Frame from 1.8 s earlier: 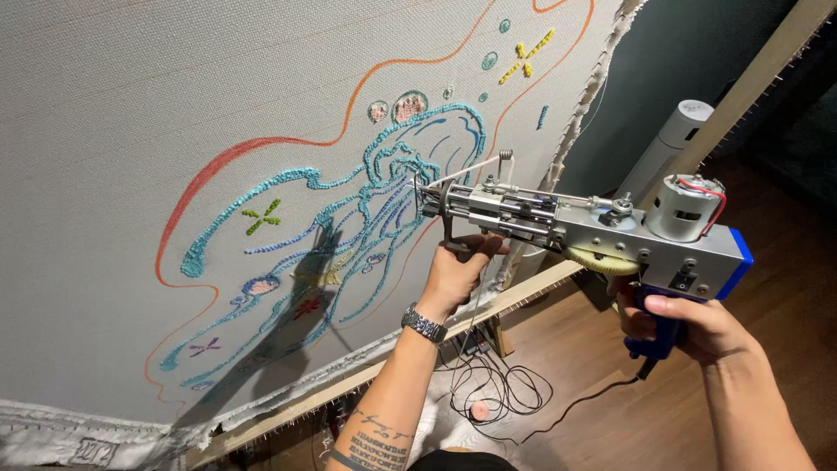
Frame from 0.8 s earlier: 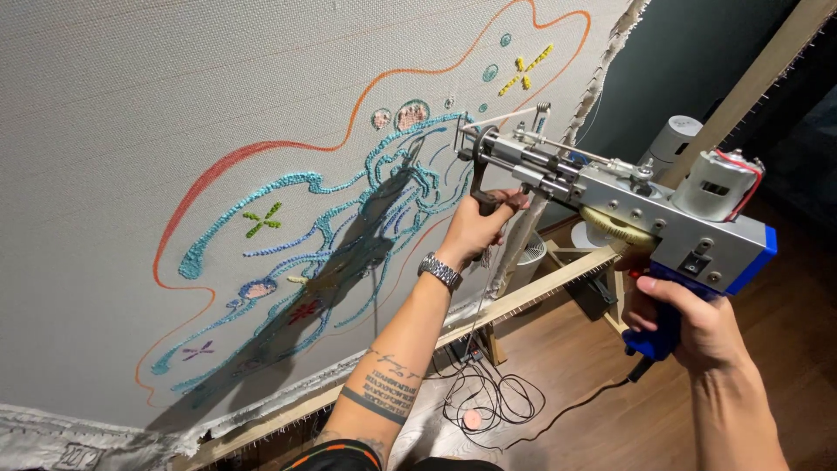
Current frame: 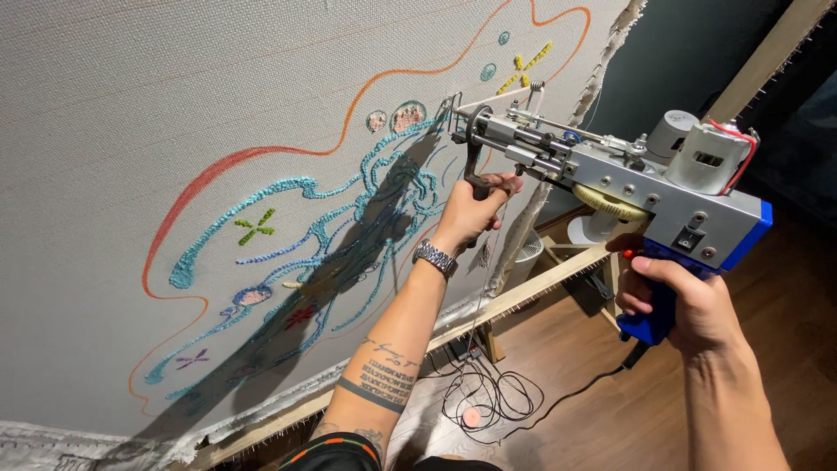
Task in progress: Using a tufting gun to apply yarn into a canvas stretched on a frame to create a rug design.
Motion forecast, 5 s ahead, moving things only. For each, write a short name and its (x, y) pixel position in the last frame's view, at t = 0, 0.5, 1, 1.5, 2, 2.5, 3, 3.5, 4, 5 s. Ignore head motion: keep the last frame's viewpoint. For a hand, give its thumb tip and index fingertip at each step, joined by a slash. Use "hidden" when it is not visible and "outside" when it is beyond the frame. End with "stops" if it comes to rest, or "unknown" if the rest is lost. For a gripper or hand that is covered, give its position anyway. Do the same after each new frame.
silver and blue tufting gun: (621, 184) (615, 181) (618, 184) (618, 188) (615, 181) (572, 178) (544, 180) (545, 178) (582, 180) (649, 194)
left hand: (515, 185)/(520, 185) (515, 178)/(516, 184) (514, 186)/(514, 189) (514, 190)/(514, 192) (514, 184)/(511, 190) (498, 162)/(492, 165) (476, 165)/(472, 162) (477, 159)/(475, 157) (503, 175)/(495, 168) (437, 115)/(420, 118)
right hand: (638, 263)/(647, 254) (631, 259)/(627, 252) (636, 264)/(641, 262) (635, 269)/(649, 271) (634, 265)/(648, 265) (580, 256)/(579, 254) (542, 254)/(551, 272) (544, 255)/(551, 277) (593, 260)/(595, 260) (651, 287)/(653, 313)

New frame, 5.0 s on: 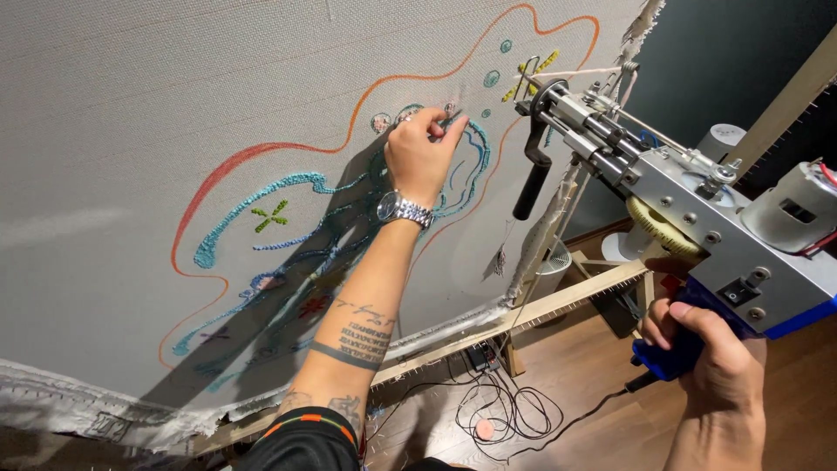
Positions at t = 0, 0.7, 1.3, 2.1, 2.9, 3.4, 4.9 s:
silver and blue tufting gun: (680, 209) (642, 220) (630, 211) (634, 209) (633, 205) (626, 202) (575, 194)
left hand: (463, 120)/(447, 123) (499, 190)/(512, 188) (543, 202)/(544, 206) (536, 213)/(527, 220) (549, 210)/(541, 197) (546, 204)/(540, 191) (516, 181)/(507, 171)
right hand: (676, 308)/(677, 335) (657, 312)/(671, 316) (647, 301)/(657, 289) (653, 301)/(664, 298) (648, 297)/(618, 266) (642, 290)/(649, 284) (583, 276)/(586, 274)

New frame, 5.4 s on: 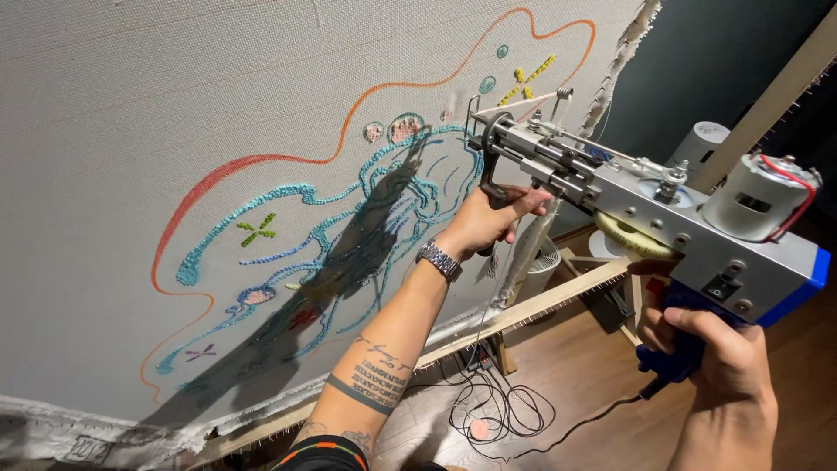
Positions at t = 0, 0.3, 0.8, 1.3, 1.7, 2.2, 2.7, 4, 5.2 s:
silver and blue tufting gun: (643, 217) (617, 235) (403, 262) (380, 282) (449, 246) (597, 250) (646, 244) (625, 197) (603, 188)
left hand: (542, 193)/(549, 200) (499, 210)/(510, 205) (345, 284)/(353, 294) (307, 302)/(317, 321) (369, 286)/(382, 275) (487, 261)/(504, 252) (542, 237)/(541, 241) (541, 177)/(535, 199) (541, 175)/(530, 162)
right hand: (671, 312)/(676, 308) (663, 317)/(639, 285) (449, 169)/(464, 111) (438, 178)/(450, 134) (537, 289)/(498, 254) (633, 302)/(647, 314) (674, 305)/(674, 304) (635, 251)/(645, 257) (604, 243)/(613, 268)

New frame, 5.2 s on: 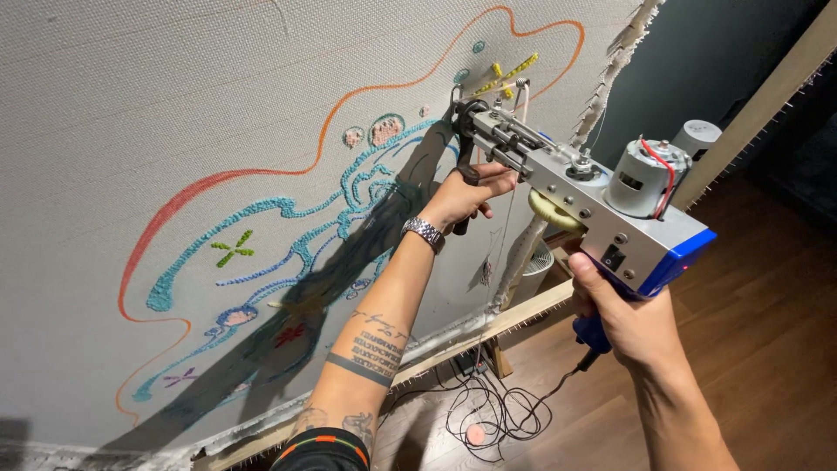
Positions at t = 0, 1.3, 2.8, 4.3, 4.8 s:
silver and blue tufting gun: (575, 196) (637, 224) (623, 204) (669, 223) (670, 224)
left hand: (516, 183)/(506, 169) (541, 229)/(537, 236) (535, 215)/(539, 216) (542, 225)/(559, 222) (545, 224)/(558, 223)
right hand: (574, 255)/(584, 280) (655, 293)/(666, 299) (643, 272)/(622, 267) (687, 298)/(698, 305) (692, 297)/(710, 315)

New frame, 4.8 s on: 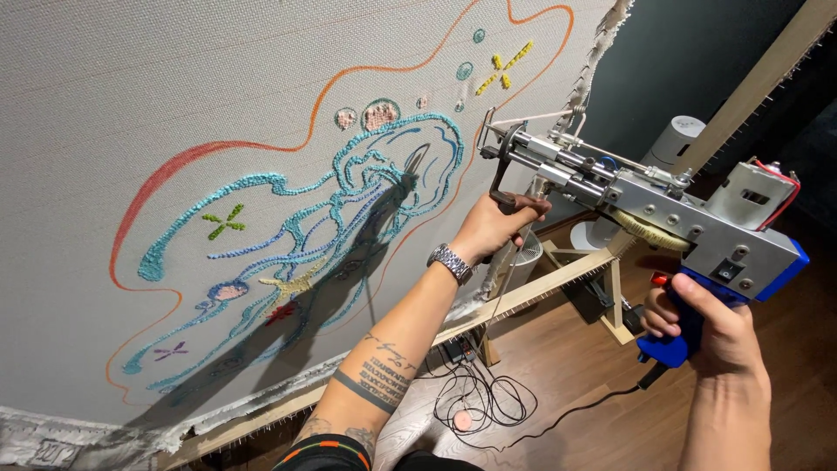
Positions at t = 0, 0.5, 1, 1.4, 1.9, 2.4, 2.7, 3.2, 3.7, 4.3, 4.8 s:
silver and blue tufting gun: (657, 212) (641, 206) (628, 198) (610, 185) (558, 184) (578, 196) (606, 212) (606, 202) (599, 196) (559, 175) (559, 171)
left hand: (537, 210)/(550, 210) (521, 207)/(538, 201) (533, 194)/(532, 198) (527, 183)/(524, 193) (498, 171)/(491, 179) (505, 179)/(501, 189) (526, 189)/(512, 221) (528, 184)/(512, 218) (520, 180)/(505, 210) (496, 159)/(491, 179) (494, 156)/(488, 173)
right hand: (675, 281)/(691, 300) (642, 278)/(665, 292) (634, 268)/(647, 275) (616, 259)/(624, 259) (553, 254)/(556, 277) (579, 261)/(587, 281) (611, 281)/(610, 277) (611, 275)/(608, 270) (603, 268)/(601, 260) (568, 244)/(576, 266) (563, 247)/(565, 268)

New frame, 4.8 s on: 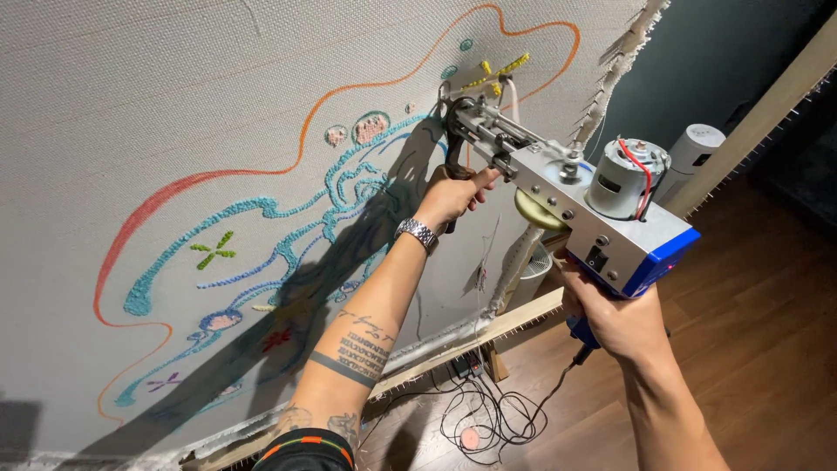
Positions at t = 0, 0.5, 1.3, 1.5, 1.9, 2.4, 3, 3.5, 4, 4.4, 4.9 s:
silver and blue tufting gun: (560, 192) (589, 209) (640, 222) (619, 222) (615, 220) (597, 208) (551, 194) (561, 189) (608, 210) (642, 224) (659, 229)
left hand: (494, 175)/(489, 192) (495, 193)/(503, 191) (536, 213)/(541, 216) (524, 221)/(531, 221) (524, 222)/(528, 224) (518, 212)/(516, 215) (496, 183)/(491, 185) (502, 176)/(497, 174) (519, 208)/(526, 205) (550, 221)/(550, 213) (549, 210)/(546, 204)
right hand: (562, 277)/(563, 301) (599, 285)/(603, 279) (647, 308)/(636, 276) (631, 304)/(617, 277) (626, 301)/(616, 280) (608, 289)/(617, 289) (556, 274)/(561, 292) (561, 268)/(570, 290) (617, 289)/(624, 289) (652, 308)/(638, 282) (658, 308)/(665, 339)

